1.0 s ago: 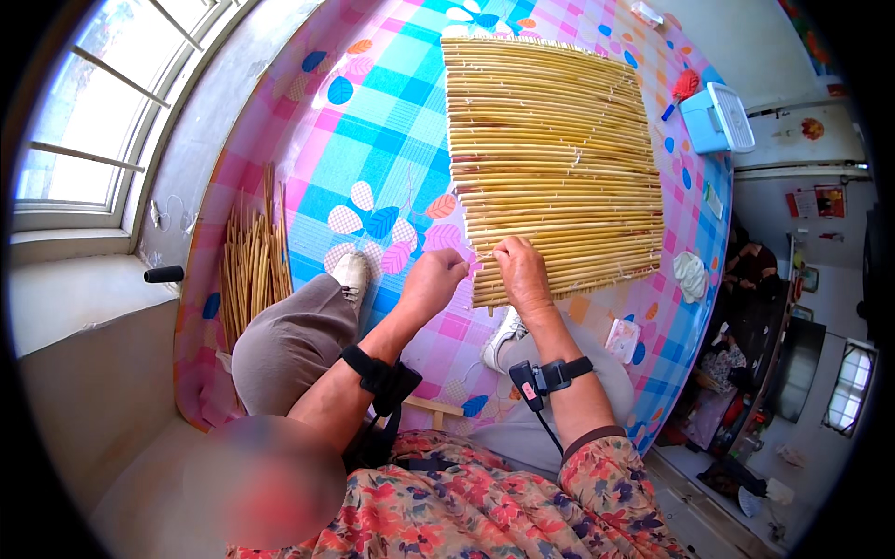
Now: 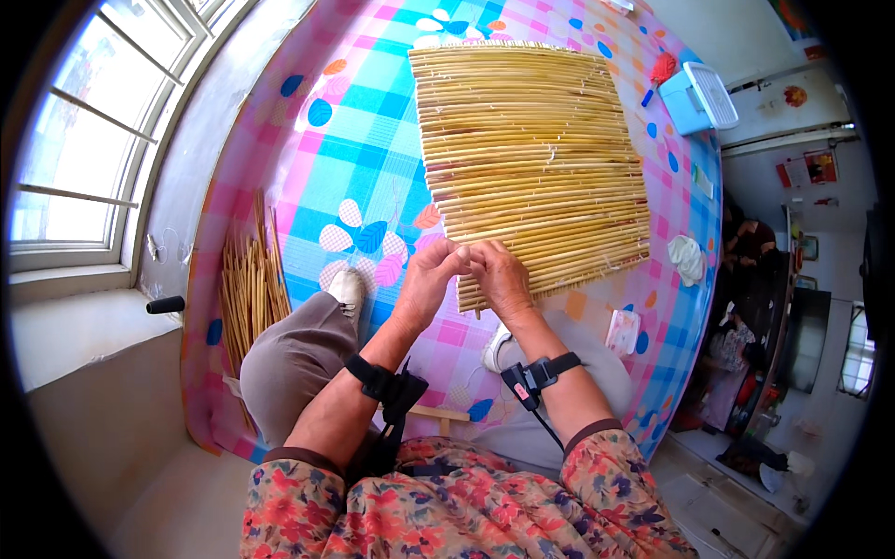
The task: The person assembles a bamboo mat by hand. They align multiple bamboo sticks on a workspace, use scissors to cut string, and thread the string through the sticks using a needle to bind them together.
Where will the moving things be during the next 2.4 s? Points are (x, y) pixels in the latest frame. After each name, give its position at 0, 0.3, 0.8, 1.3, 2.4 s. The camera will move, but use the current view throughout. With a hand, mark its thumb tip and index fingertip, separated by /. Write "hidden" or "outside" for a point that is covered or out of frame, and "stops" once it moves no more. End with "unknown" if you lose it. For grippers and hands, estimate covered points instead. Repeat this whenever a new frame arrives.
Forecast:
thin white string with needle: (463, 253) (472, 248) (475, 247) (472, 256) (442, 259)
left hand: (464, 247)/(471, 259) (479, 250)/(479, 267) (481, 254)/(478, 271) (405, 236)/(397, 236) (437, 263)/(436, 261)
right hand: (471, 258)/(474, 255) (472, 259)/(476, 257) (473, 262)/(479, 259) (556, 266)/(555, 259) (534, 388)/(537, 387)

